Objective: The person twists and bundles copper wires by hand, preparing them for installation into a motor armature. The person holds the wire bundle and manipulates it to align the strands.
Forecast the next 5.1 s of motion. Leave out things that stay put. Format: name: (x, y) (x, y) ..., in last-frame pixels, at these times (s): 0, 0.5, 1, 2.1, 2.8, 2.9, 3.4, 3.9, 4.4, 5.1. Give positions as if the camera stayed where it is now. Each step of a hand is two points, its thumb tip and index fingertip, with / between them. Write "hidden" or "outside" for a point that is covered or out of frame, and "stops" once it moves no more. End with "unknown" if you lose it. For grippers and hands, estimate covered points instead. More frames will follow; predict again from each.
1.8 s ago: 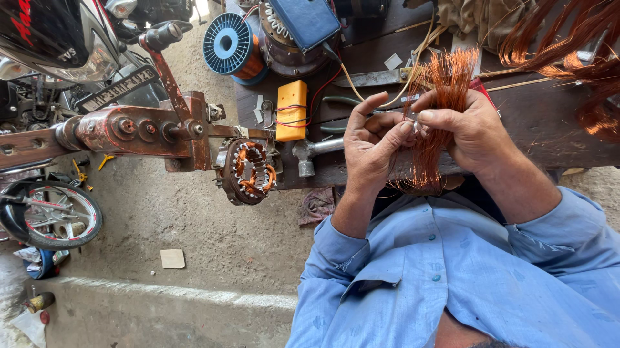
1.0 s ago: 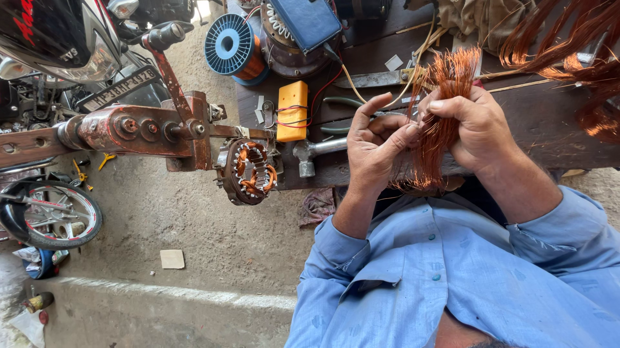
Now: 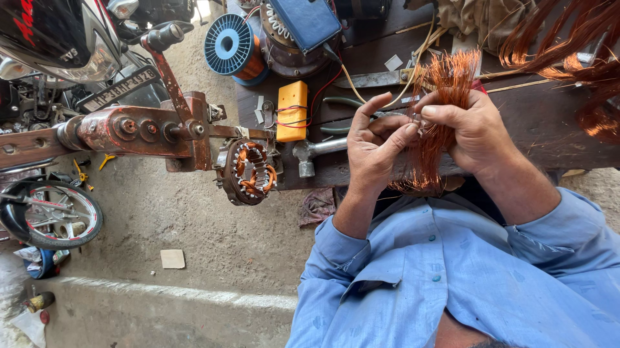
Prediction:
right hand: (433, 108)/(426, 104) (432, 103)/(430, 100) (431, 111)/(428, 106) (429, 113)/(423, 108) (432, 114)/(423, 108) (429, 111)/(423, 107) (434, 106)/(432, 102) (445, 112)/(438, 114) (434, 118)/(423, 108) (436, 110)/(427, 108)

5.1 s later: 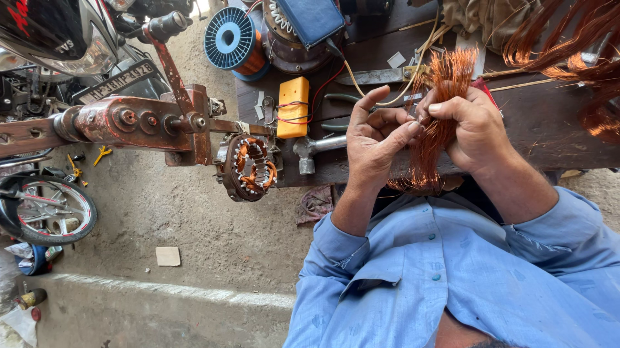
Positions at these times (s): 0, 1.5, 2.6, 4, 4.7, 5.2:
copper wire coil bundle: (440, 119) (439, 120) (437, 119) (432, 118) (421, 142) (398, 139)
left hand: (411, 126)/(387, 89) (410, 127)/(389, 91) (404, 124)/(388, 92) (403, 131)/(375, 90) (403, 150)/(438, 95) (302, 125)/(286, 85)
right hand: (439, 105)/(430, 103) (428, 108)/(421, 103) (434, 109)/(426, 104) (427, 99)/(418, 102) (433, 166)/(418, 151) (489, 130)/(482, 118)

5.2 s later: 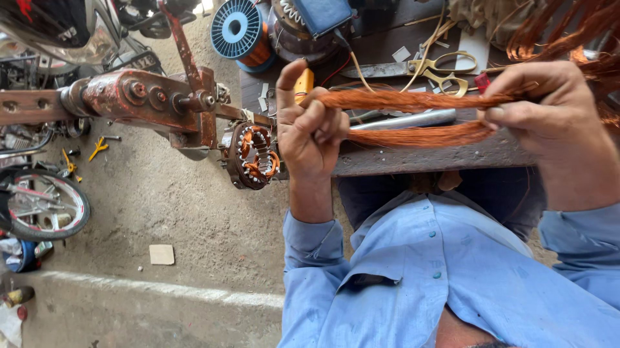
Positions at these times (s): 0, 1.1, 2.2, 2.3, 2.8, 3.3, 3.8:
copper wire coil bundle: (412, 116) (329, 69) (232, 61) (250, 70) (237, 103) stops
left hand: (314, 104)/(299, 63) (248, 122)/(210, 68) (304, 126)/(297, 108) (305, 125)/(300, 112) (332, 149)/(326, 137) (468, 157)/(467, 145) (594, 117)/(614, 85)
right hand: (498, 114)/(491, 103) (444, 106)/(432, 103) (309, 103)/(305, 97) (316, 104)/(310, 98) (327, 131)/(309, 81) (590, 151)/(605, 151) outside

